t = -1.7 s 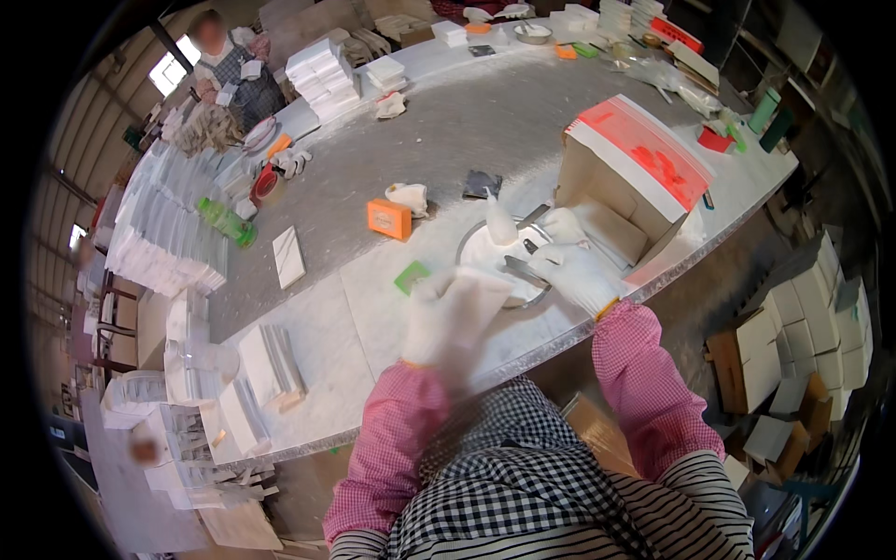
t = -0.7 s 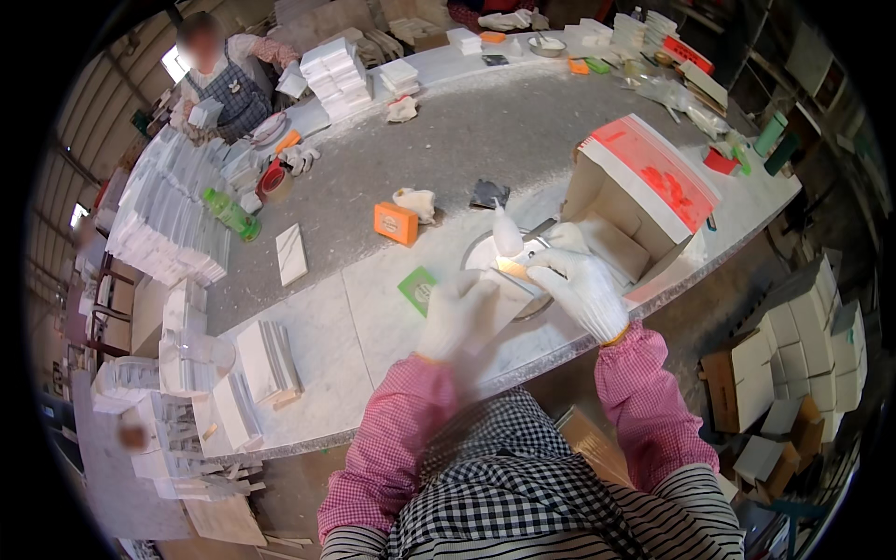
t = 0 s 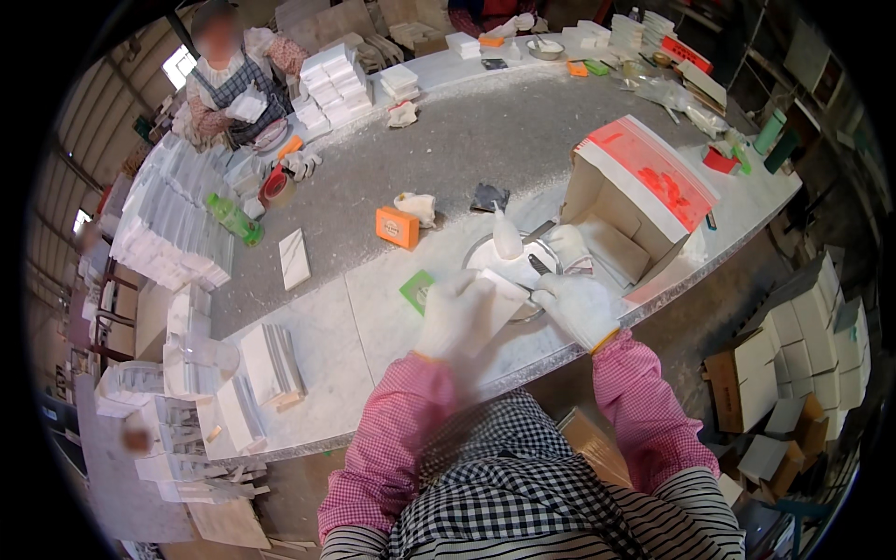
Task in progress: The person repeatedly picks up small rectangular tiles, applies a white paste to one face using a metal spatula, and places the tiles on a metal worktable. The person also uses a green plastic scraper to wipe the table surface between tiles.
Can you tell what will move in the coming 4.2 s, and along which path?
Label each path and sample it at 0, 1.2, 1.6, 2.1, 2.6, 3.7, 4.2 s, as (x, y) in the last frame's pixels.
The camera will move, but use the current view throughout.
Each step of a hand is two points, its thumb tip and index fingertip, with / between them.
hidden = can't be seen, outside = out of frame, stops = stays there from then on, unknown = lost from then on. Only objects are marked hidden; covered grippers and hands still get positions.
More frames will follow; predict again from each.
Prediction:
white marble tile: (490, 308) (457, 344) (420, 375) (412, 382) (416, 378) stops
short metal scraper blade: (542, 269) (517, 308) (453, 360) (446, 364) (442, 360) (441, 359) (453, 344)
left hand: (489, 282)/(495, 284) (458, 325)/(445, 321) (420, 355)/(415, 358) (423, 358)/(415, 351) (439, 400)/(403, 361) (439, 400)/(407, 366) (439, 400)/(406, 358)
right hand: (539, 295)/(543, 295) (529, 330)/(534, 321) (462, 381)/(467, 371) (452, 383)/(454, 363) (443, 378)/(444, 347) (446, 372)/(440, 345) (457, 362)/(456, 335)

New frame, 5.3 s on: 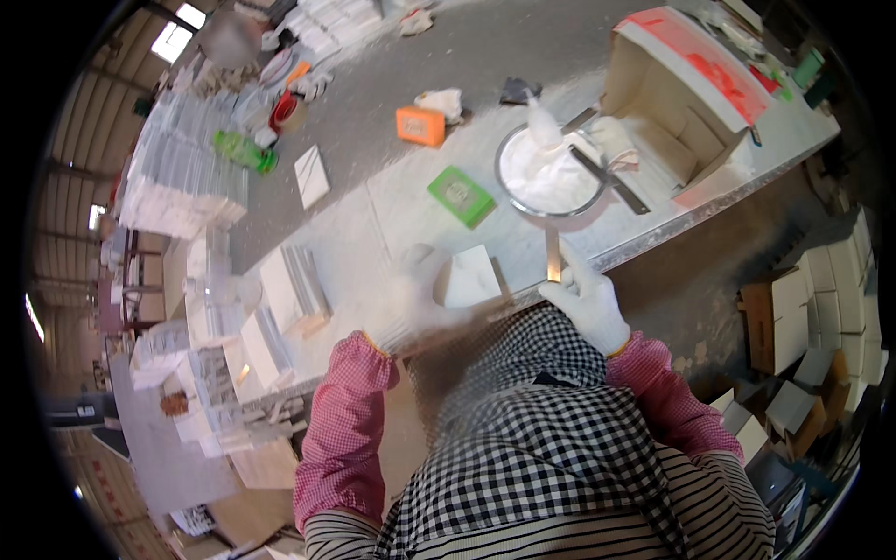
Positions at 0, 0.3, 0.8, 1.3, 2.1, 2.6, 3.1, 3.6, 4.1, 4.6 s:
white marble tile: (459, 281) (440, 299) (435, 299) (436, 299) (439, 298) (456, 301) stops
short metal scraper blade: (553, 258) (504, 270) (479, 266) (474, 270) (474, 254) (470, 263) (469, 261) (466, 260) (460, 253) (471, 262)
left hand: (466, 311)/(450, 256) (443, 327)/(436, 274) (464, 331)/(448, 264) (465, 329)/(452, 264) (474, 322)/(446, 267) (490, 312)/(453, 269) stops
right hand: (546, 288)/(556, 243) (528, 288)/(526, 271) (506, 267)/(505, 260) (493, 271)/(493, 264) (498, 262)/(504, 259) (489, 279)/(499, 283) (487, 280)/(495, 280) (483, 277)/(495, 281) (476, 263)/(488, 268) (485, 277)/(499, 282)

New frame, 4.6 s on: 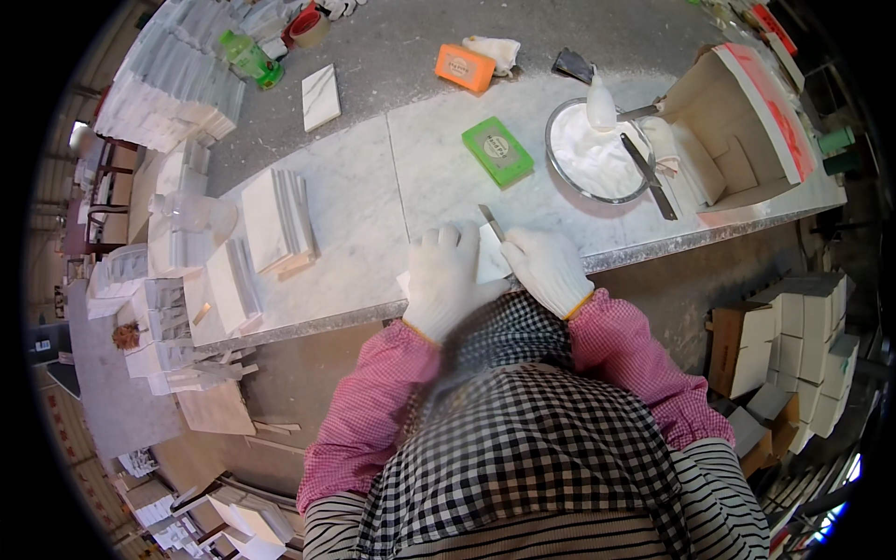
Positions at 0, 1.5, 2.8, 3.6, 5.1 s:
white marble tile: (468, 262) (468, 259) (424, 255) (427, 276) (406, 258)
short metal scraper blade: (494, 225) (479, 209) (558, 185) (622, 183) (622, 183)
green sanding block: (498, 151) (498, 151) (498, 151) (498, 151) (446, 254)
left hand: (501, 283)/(472, 229) (488, 288)/(457, 216) (432, 262)/(430, 212) (374, 236)/(424, 234) (377, 225)/(400, 213)
right hand: (505, 245)/(516, 252) (505, 231)/(498, 242) (576, 212)/(577, 214) (511, 180)/(522, 137) (446, 279)/(450, 199)

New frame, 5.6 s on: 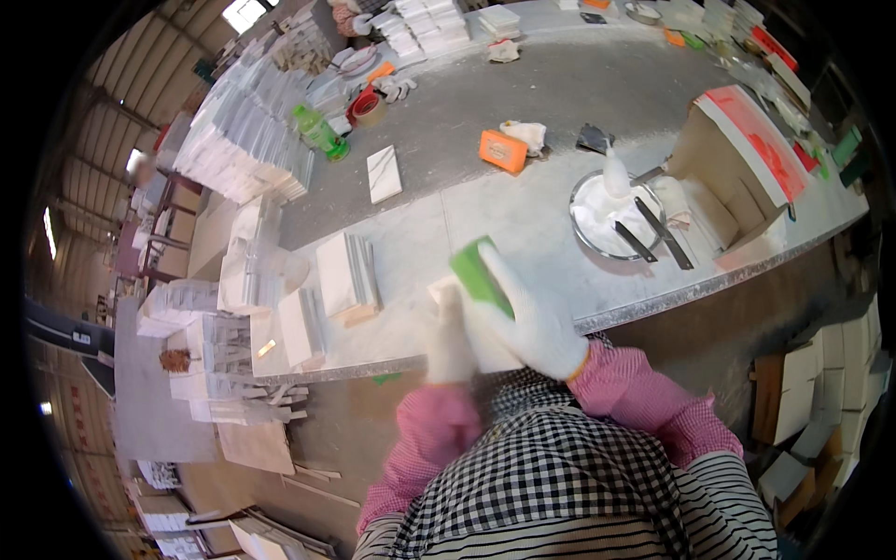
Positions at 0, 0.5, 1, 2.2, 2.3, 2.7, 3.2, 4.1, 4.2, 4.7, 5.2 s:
white marble tile: (473, 329) (487, 340) (489, 342) (493, 369) (499, 369) (505, 375) (504, 372) (497, 368) (483, 362) stops
green sanding block: (480, 276) (485, 267) (482, 263) (538, 312) (521, 292) (527, 296) (517, 287) (528, 297) (541, 316) (538, 316) (541, 256)
left hand: (445, 287)/(462, 279) (446, 290)/(482, 279) (452, 290)/(485, 273) (476, 320)/(537, 329) (484, 320)/(541, 331) (501, 327)/(548, 334) (507, 322)/(548, 331) (488, 324)/(541, 332) (475, 319)/(531, 330) (482, 319)/(532, 329) (468, 318)/(528, 324)
right hand: (484, 310)/(491, 253) (487, 305)/(496, 245) (483, 299)/(495, 239) (549, 334)/(535, 289) (536, 319)/(523, 275) (541, 323)/(532, 277) (531, 320)/(523, 271) (543, 320)/(530, 279) (554, 335)/(537, 297) (552, 330)/(532, 296) (540, 281)/(542, 243)

